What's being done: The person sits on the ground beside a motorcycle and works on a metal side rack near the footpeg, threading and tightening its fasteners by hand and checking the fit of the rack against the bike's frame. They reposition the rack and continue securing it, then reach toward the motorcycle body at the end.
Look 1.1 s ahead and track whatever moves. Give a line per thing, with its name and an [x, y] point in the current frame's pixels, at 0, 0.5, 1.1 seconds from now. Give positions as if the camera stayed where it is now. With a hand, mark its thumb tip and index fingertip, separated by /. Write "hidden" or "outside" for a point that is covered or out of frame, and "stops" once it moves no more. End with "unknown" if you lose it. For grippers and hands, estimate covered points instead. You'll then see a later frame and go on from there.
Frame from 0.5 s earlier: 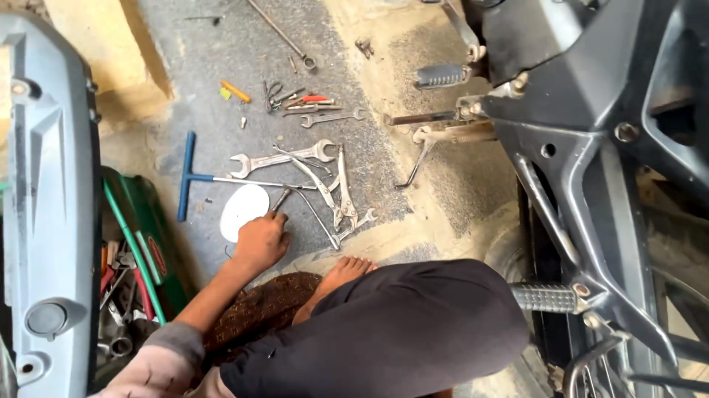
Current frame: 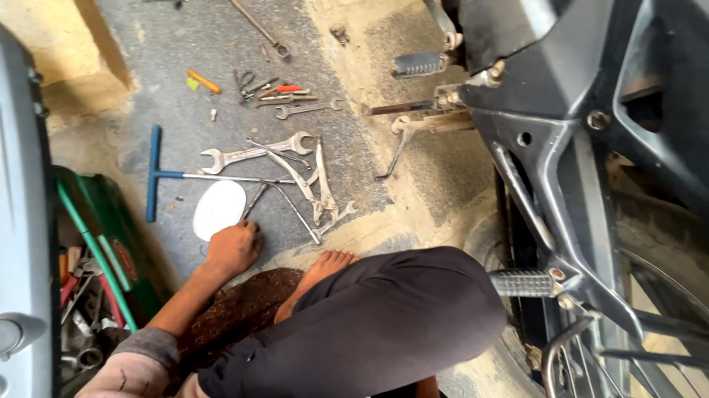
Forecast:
left hand: [259, 241]/[251, 234] [256, 248]/[248, 243] [284, 205]/[283, 194]
right hand: [406, 369]/[419, 366] [403, 340]/[411, 341] [429, 323]/[428, 329]

